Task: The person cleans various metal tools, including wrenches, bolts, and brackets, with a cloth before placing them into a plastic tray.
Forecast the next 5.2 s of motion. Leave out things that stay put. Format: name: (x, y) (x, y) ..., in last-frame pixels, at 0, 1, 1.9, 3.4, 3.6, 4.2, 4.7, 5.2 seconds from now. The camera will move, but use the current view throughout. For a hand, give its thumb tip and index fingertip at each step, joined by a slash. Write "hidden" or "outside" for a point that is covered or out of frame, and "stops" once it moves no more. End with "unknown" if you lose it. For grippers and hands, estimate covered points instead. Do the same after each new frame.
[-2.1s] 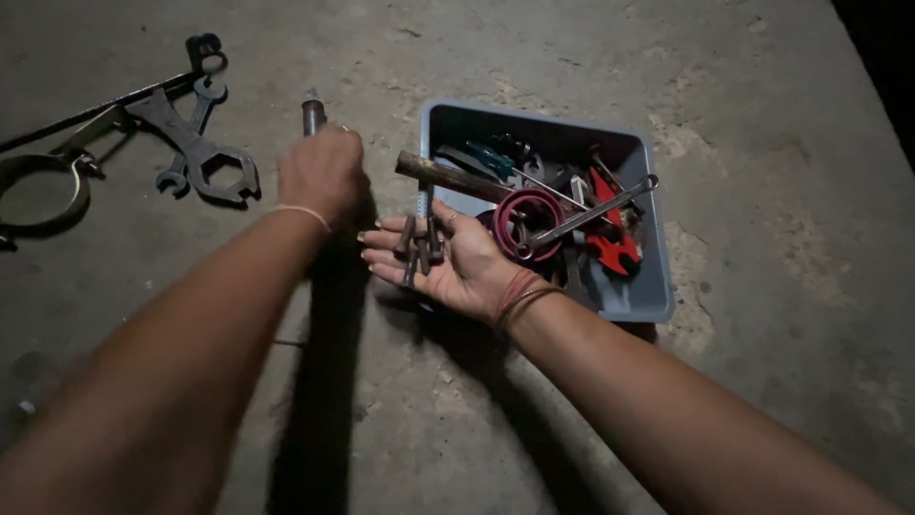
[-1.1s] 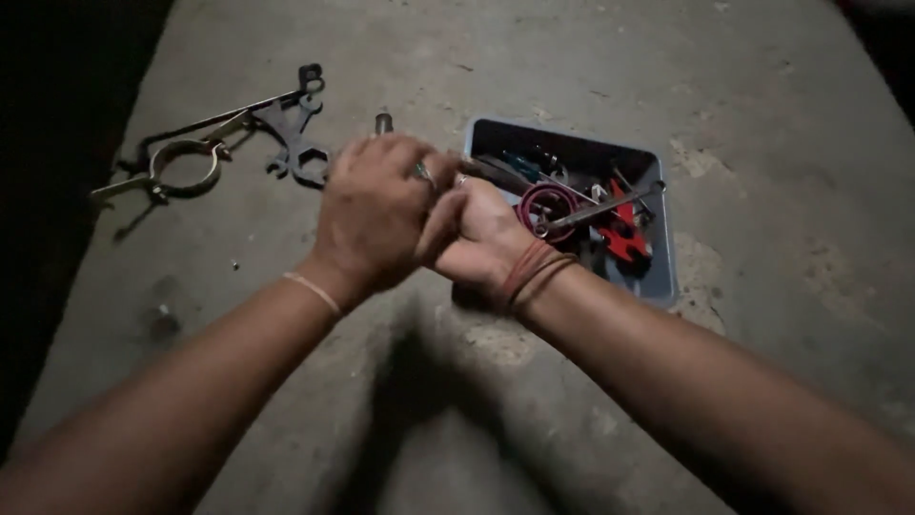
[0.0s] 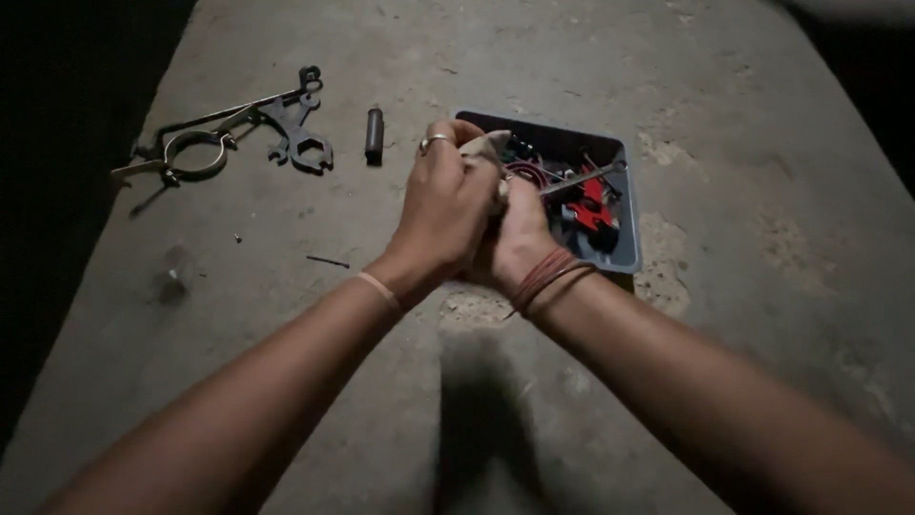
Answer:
dirty beige cloth: (485, 149) (507, 181) (492, 251) (411, 226) (319, 274) hidden hidden (210, 319)
left hand: (486, 154)/(474, 139) (545, 162)/(499, 188) (515, 252)/(528, 213) (420, 216)/(412, 209) (315, 245)/(297, 248) (215, 317)/(194, 294) (188, 313)/(192, 323) (255, 306)/(247, 257)
right hand: (487, 163)/(454, 163) (524, 159)/(490, 164) (558, 180)/(546, 187) (496, 155)/(447, 188) (421, 174)/(378, 207) (289, 225)/(268, 253) (315, 238)/(299, 265) (347, 220)/(328, 250)

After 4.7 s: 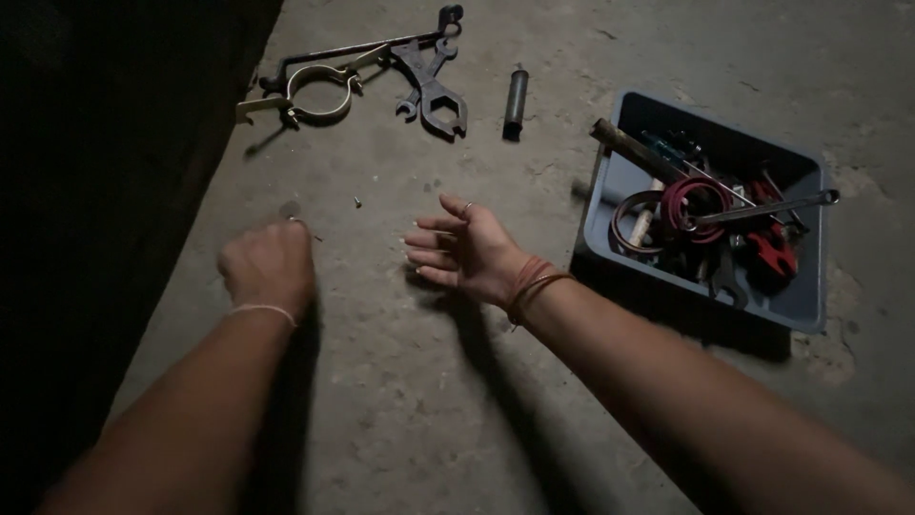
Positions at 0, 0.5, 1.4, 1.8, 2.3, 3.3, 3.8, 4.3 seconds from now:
dirty beige cloth: hidden (313, 264) hidden hidden (415, 173) (669, 234) outside hidden
short dark metal tube: (516, 103) (516, 103) (516, 103) (516, 103) (513, 100) hidden hidden outside
left hand: (290, 253)/(291, 264) (361, 259)/(358, 201) (488, 182)/(502, 153) (477, 185)/(467, 109) (477, 182)/(457, 103) (800, 211)/outside outside outside
right hand: (446, 198)/(416, 223) (484, 183)/(446, 211) (505, 195)/(515, 151) (494, 152)/(502, 100) (512, 134)/(510, 111) (743, 177)/(737, 163) outside outside

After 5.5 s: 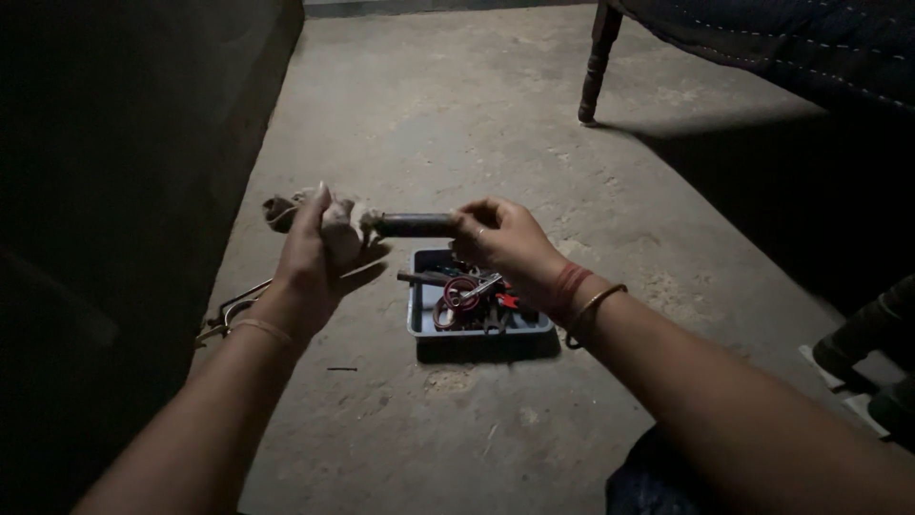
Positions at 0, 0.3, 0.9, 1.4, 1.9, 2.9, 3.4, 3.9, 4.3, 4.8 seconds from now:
dirty beige cloth: (326, 219) (366, 216) (373, 256) (358, 239) (340, 269) (399, 251) (381, 251) (414, 262) (420, 256) (365, 208)
short dark metal tube: (417, 225) (431, 224) (428, 254) (415, 243) (405, 249) (407, 270) (376, 243) (372, 234) (369, 227) (365, 219)
left hand: (342, 193)/(367, 220) (395, 230)/(402, 223) (384, 274)/(385, 238) (381, 262)/(377, 232) (365, 260)/(359, 264) (410, 270)/(403, 234) (417, 271)/(414, 270) (412, 223)/(401, 222) (415, 250)/(401, 218) (409, 233)/(386, 205)
right hand: (455, 214)/(454, 219) (467, 192)/(460, 225) (456, 229)/(466, 257) (441, 216)/(446, 246) (430, 249)/(430, 230) (425, 225)/(419, 239) (418, 235)/(412, 223) (430, 192)/(440, 245) (420, 200)/(442, 259) (424, 209)/(406, 240)

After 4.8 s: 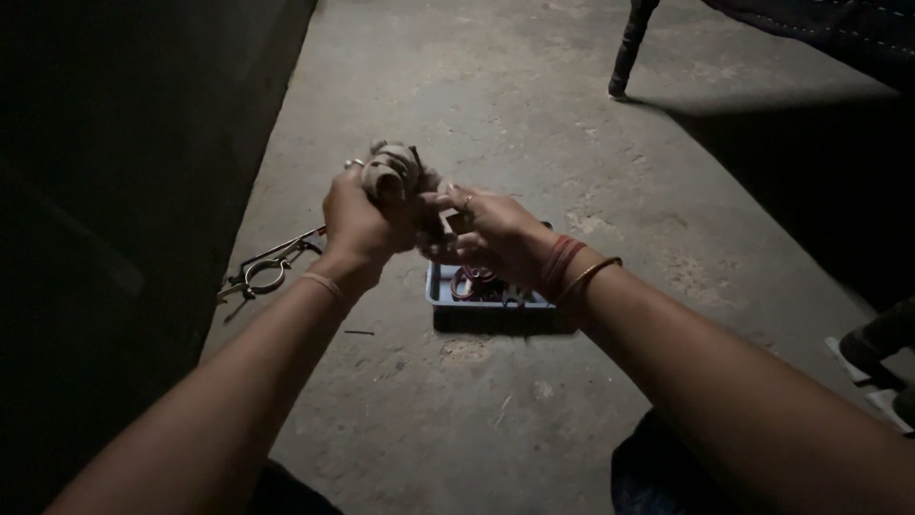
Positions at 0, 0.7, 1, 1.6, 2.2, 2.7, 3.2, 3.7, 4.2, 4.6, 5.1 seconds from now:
dirty beige cloth: (393, 175) (414, 181) (449, 223) (415, 197) (462, 247) (432, 244) (456, 244) (483, 253) (487, 245) (462, 236) (438, 256)
short dark metal tube: (392, 186) (445, 185) (449, 197) (454, 213) (465, 237) (472, 253) (500, 239) hidden hidden hidden (454, 253)
left hand: (438, 202)/(415, 172) (417, 182)/(395, 146) (446, 229)/(445, 183) (443, 187)/(447, 210) (460, 254)/(459, 230) (450, 236)/(463, 246) (472, 254)/(453, 246) (490, 270)/(489, 253) (480, 261)/(482, 239) (478, 253)/(477, 242) (453, 239)/(466, 250)
right hand: (453, 179)/(432, 210) (463, 168)/(460, 206) (457, 197)/(456, 227) (466, 192)/(463, 207) (467, 230)/(474, 248) (494, 234)/(489, 241) (512, 239)/(507, 248) (494, 246)/(498, 260) (498, 239)/(497, 247) (475, 229)/(486, 223) (467, 237)/(459, 217)

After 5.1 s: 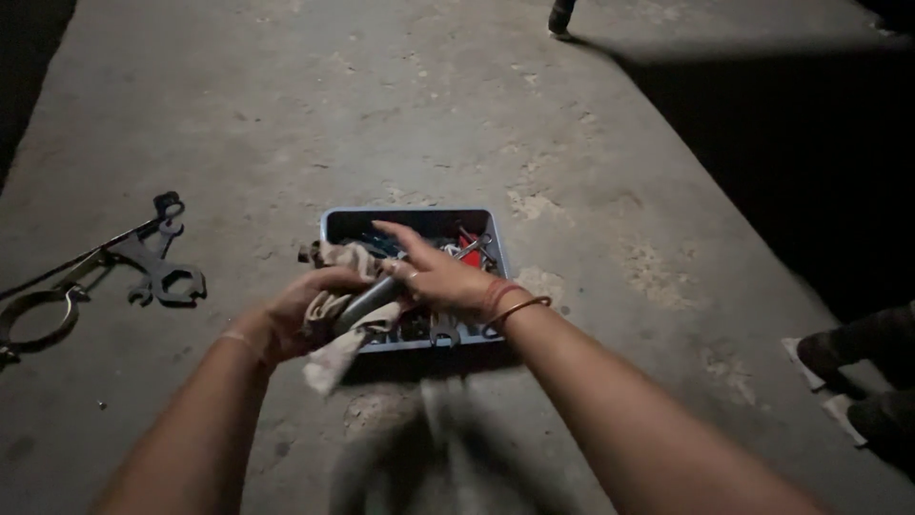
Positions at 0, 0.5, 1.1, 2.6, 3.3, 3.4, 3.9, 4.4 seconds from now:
dirty beige cloth: (343, 308) (401, 257) (393, 262) (75, 416) (44, 394) (62, 385) (126, 335) (183, 374)
short dark metal tube: (369, 300) (404, 260) (394, 285) (409, 238) stops
flat multi-head wrench: (157, 270) (157, 270) (157, 270) (157, 270) (157, 270) (167, 265) (197, 267) (265, 309)
small open-ended wrench: (156, 263) (156, 263) (156, 263) (156, 263) (156, 263) (156, 263) (187, 254) (237, 297)
left hand: (365, 281)/(387, 292) (426, 301)/(430, 283) (400, 293)/(409, 266) (167, 338)/(157, 301) (142, 310)/(125, 290) (150, 302)/(130, 293) (194, 287)/(198, 288) (257, 346)/(262, 347)
right hand: (387, 272)/(373, 233) (420, 242)/(428, 251) (421, 241)/(433, 261) (236, 333)/(225, 280) (178, 315)/(142, 283) (193, 309)/(151, 274) (216, 297)/(197, 275) (281, 358)/(253, 325)

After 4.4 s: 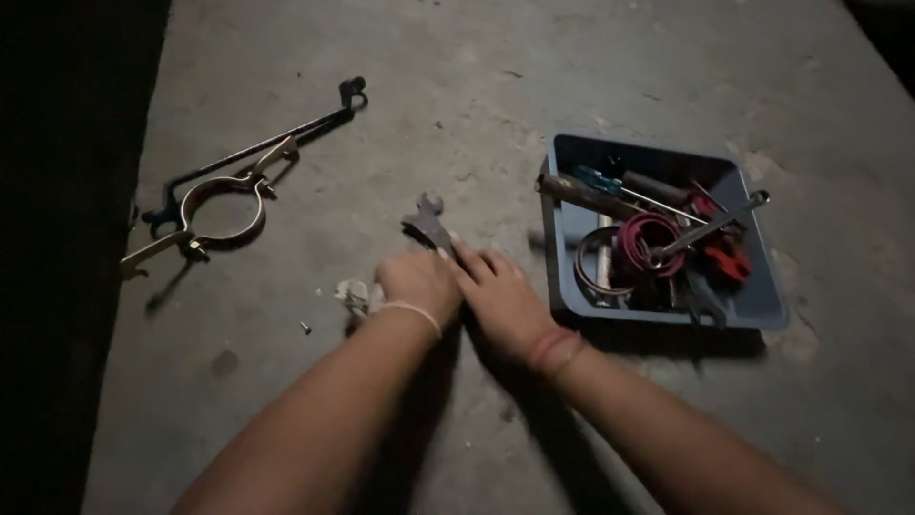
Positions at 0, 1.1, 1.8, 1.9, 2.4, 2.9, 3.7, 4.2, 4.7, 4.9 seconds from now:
dirty beige cloth: (357, 298) (263, 234) (421, 323) (408, 328) (289, 311) (436, 326) hidden hidden outside outside
flat multi-head wrench: (433, 237) hidden hidden hidden (457, 313) stops
small open-ended wrench: (432, 222) hidden hidden hidden (422, 291) stops
long dark offset ring spanner: (257, 147) (256, 164) (434, 230) (432, 240) (455, 260) (641, 306) hidden hidden hidden hidden
brass ring clamp bracket: (223, 210) (203, 210) (400, 294) (392, 327) (366, 325) stops
left hand: (441, 280)/(435, 280) (254, 200)/(224, 173) (432, 281)/(403, 263) (421, 291)/(397, 274) (383, 293)/(383, 286) (385, 216)/(487, 236) unknown
right hand: (476, 299)/(449, 257) (351, 237)/(357, 169) (439, 281)/(423, 217) (460, 282)/(431, 226) (518, 230)/(526, 241) (741, 316)/(755, 298) unknown

